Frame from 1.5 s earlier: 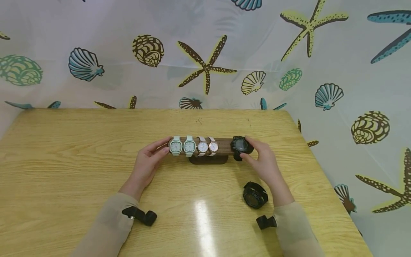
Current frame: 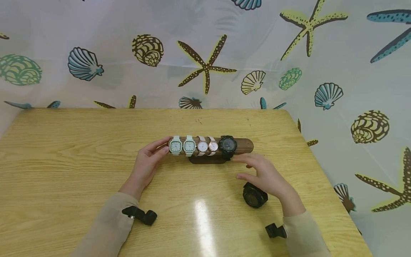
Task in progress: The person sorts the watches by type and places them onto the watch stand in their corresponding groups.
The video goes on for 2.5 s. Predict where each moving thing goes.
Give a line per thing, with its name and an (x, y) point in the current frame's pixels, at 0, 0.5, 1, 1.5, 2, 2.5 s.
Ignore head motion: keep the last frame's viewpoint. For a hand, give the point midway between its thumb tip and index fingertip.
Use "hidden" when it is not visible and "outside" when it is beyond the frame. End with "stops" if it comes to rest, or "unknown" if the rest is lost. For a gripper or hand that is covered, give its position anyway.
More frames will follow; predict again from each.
black digital sports watch: (254, 196) (254, 196) (252, 195) (245, 178) (261, 154) (252, 147)
right hand: (221, 165) (233, 188) (235, 189) (231, 173) (245, 151) (238, 144)

